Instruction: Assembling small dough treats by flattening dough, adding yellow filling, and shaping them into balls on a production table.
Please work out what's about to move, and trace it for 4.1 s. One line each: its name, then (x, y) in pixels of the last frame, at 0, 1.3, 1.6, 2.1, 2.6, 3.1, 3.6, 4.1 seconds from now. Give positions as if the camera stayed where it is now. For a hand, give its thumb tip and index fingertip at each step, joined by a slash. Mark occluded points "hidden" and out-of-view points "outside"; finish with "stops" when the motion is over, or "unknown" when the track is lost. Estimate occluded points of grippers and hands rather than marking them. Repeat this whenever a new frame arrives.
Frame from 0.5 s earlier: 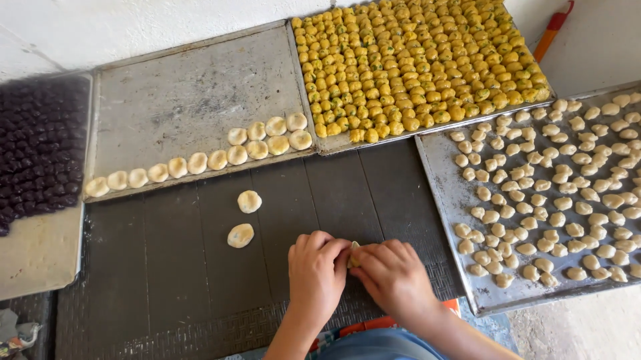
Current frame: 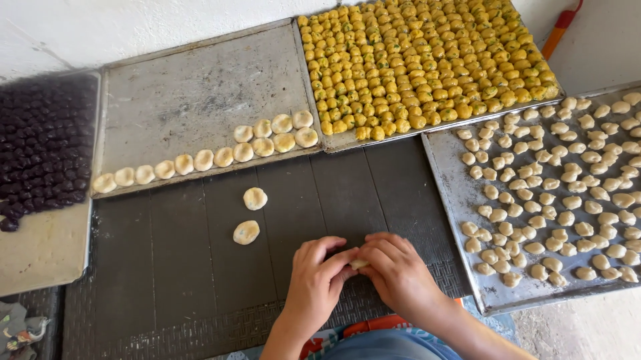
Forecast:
pale dough piece: (359, 263) hidden (356, 263) (355, 260) (362, 261) (225, 232) (192, 219) (192, 219)
pale dough piece: (485, 211) (485, 211) (485, 211) (485, 211) (485, 211) (443, 226) (404, 240) (370, 252)
left hand: (352, 264)/(357, 249) (349, 253)/(346, 255) (351, 261)/(355, 249) (365, 274)/(345, 250) (354, 253)/(348, 239) (232, 238)/(217, 239) (365, 274)/(360, 243) (377, 291)/(369, 249)
right hand: (363, 262)/(359, 257) (365, 267)/(351, 249) (358, 257)/(360, 250) (358, 270)/(350, 239) (370, 223)/(363, 212) (485, 220)/(475, 203) (367, 261)/(360, 252) (401, 180)/(373, 158)

